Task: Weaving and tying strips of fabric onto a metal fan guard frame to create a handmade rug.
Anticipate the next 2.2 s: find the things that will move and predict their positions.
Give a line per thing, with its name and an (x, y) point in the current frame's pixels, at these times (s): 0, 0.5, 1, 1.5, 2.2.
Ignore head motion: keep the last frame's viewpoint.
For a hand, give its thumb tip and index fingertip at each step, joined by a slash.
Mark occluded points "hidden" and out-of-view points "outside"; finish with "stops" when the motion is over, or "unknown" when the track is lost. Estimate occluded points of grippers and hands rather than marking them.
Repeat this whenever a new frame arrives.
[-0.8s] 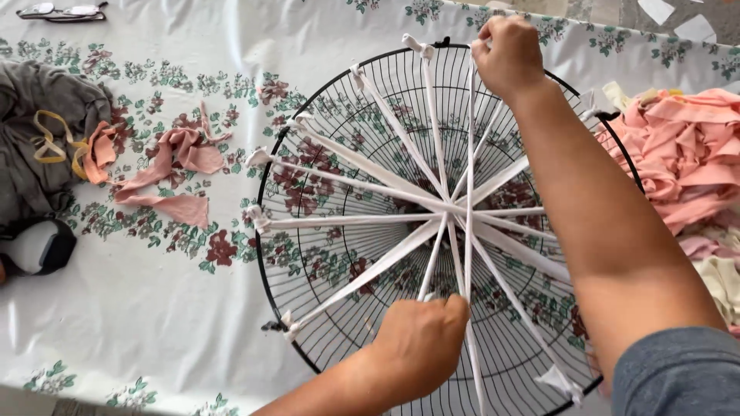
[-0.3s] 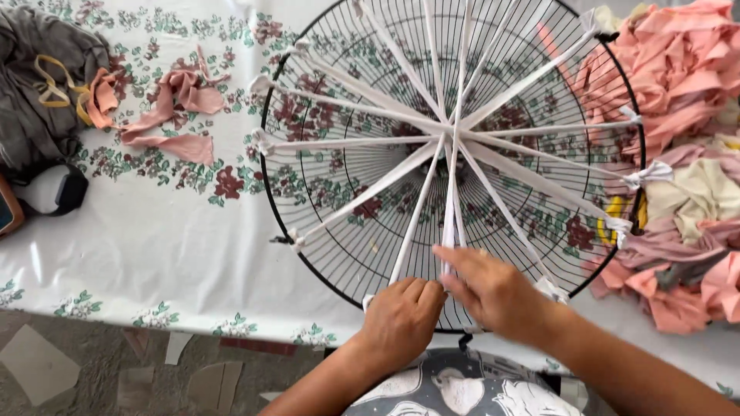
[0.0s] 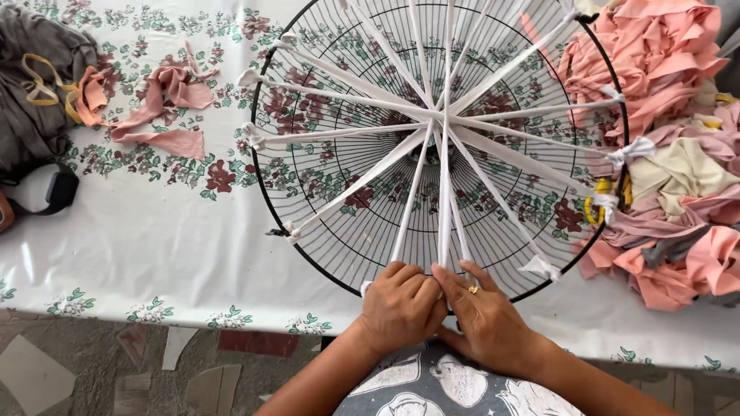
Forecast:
round black wire fan guard with white fabric spokes: (439, 121) (441, 111) (442, 108) (438, 110) (436, 101)
long white fabric strip: (445, 129) (449, 120) (443, 120) (438, 122) (438, 115)
left hand: (441, 288)/(436, 292) (471, 301)/(461, 304) (443, 318)/(445, 313) (448, 285)/(460, 277) (411, 283)/(418, 255)
right hand: (439, 322)/(441, 265) (470, 295)/(463, 254) (456, 296)/(447, 269) (457, 312)/(445, 300) (456, 304)/(444, 288)

